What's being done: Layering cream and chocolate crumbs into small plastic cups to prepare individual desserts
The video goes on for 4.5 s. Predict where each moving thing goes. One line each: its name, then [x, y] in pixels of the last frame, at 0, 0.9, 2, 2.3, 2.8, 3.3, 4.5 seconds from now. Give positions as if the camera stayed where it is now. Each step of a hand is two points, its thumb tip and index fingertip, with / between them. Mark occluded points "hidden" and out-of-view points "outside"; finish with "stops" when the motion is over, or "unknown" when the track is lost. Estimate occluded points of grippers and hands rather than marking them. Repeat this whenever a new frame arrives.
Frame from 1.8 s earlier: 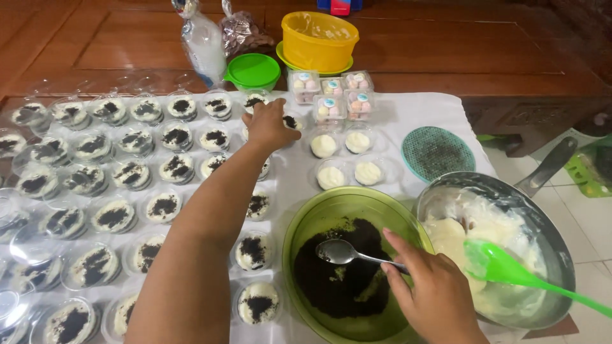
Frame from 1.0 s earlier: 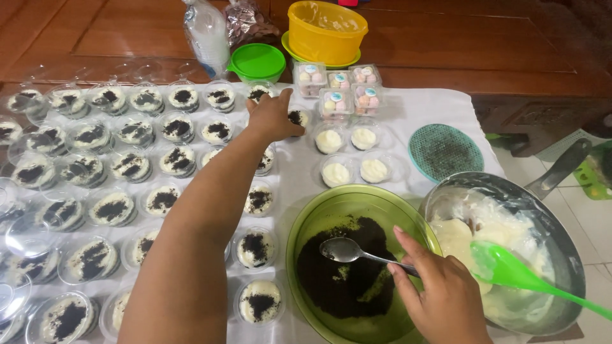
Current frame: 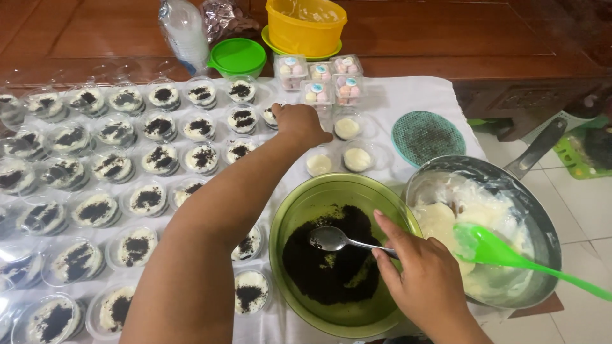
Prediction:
clear plastic dessert cup: [306, 146] [271, 197] [266, 249] [276, 238] [331, 241] [326, 230] [320, 251]
metal spoon: [353, 243] [363, 225] [353, 272] [373, 257] [371, 267] [406, 246] [346, 292]
left hand: [333, 137]/[310, 134] [272, 235]/[251, 172] [275, 295]/[249, 222] [293, 284]/[267, 216] [340, 288]/[326, 221] [337, 261]/[327, 217] [343, 288]/[298, 238]
right hand: [378, 253]/[378, 214] [383, 229]/[382, 226] [374, 272]/[369, 261] [403, 264]/[396, 250] [414, 264]/[398, 253] [446, 252]/[436, 238] [392, 289]/[379, 272]

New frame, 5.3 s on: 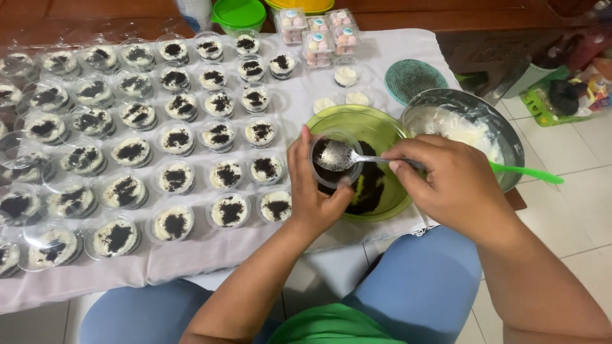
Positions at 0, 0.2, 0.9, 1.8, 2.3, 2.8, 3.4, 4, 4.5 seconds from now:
clear plastic dessert cup: [336, 159] [333, 159] [299, 150] [338, 158] [349, 164] [352, 164] [359, 166] [360, 163] [368, 148]
metal spoon: [365, 159] [363, 159] [393, 155] [405, 177] stops
green plastic serving spoon: [503, 168] [503, 168] [503, 168] [515, 155] [514, 121] [531, 138] [495, 149] [496, 146] [515, 144]
left hand: [342, 181]/[304, 130] [355, 168]/[312, 147] [323, 161]/[282, 131] [360, 182]/[332, 126] [364, 183]/[345, 131] [371, 186]/[345, 131] [377, 188]/[352, 130] [377, 180]/[355, 127] [385, 174]/[365, 119]
right hand: [398, 163]/[385, 156] [395, 165]/[383, 158] [421, 161]/[407, 155] [514, 157]/[505, 162] [507, 128]/[505, 130] [538, 148]/[526, 154] [478, 150]/[469, 155] [481, 150]/[470, 148] [493, 148]/[491, 141]

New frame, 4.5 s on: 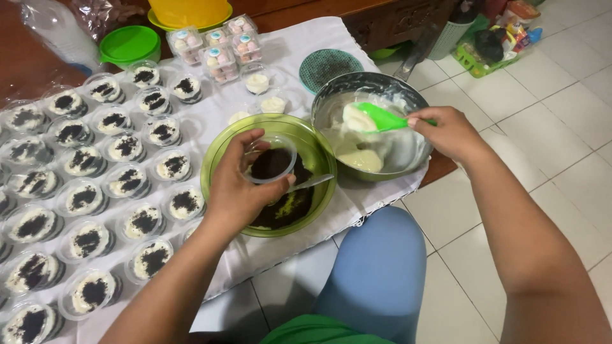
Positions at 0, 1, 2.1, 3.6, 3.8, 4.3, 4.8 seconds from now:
clear plastic dessert cup: [268, 161] [351, 111] [347, 112] [347, 112] [345, 112] [310, 123] [240, 183]
green plastic serving spoon: [404, 121] [442, 80] [415, 75] [427, 72] [425, 73] [428, 110] [337, 163]
left hand: [291, 183]/[258, 132] [365, 137]/[340, 78] [362, 134]/[322, 72] [362, 132]/[310, 65] [359, 133]/[308, 64] [325, 145]/[281, 82] [263, 205]/[218, 154]
right hand: [406, 123]/[405, 116] [450, 85]/[442, 78] [426, 80]/[420, 75] [440, 81]/[427, 80] [435, 84]/[429, 76] [442, 113]/[438, 113] [350, 154]/[348, 145]

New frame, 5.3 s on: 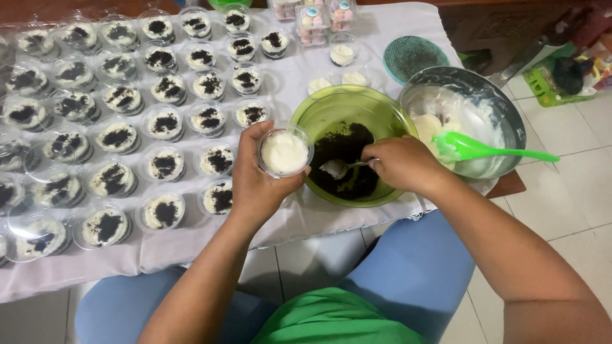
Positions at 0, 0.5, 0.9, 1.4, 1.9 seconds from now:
clear plastic dessert cup: [285, 152] [328, 141] [330, 138] [331, 138] [269, 89]
metal spoon: [354, 165] [387, 117] [379, 127] [386, 122] [381, 141]
left hand: [307, 169]/[267, 123] [346, 163]/[317, 112] [349, 159]/[319, 111] [347, 159]/[320, 113] [296, 103]/[259, 69]
right hand: [372, 163]/[365, 163] [412, 128]/[408, 121] [411, 134]/[402, 131] [422, 132]/[411, 127] [408, 148]/[395, 142]

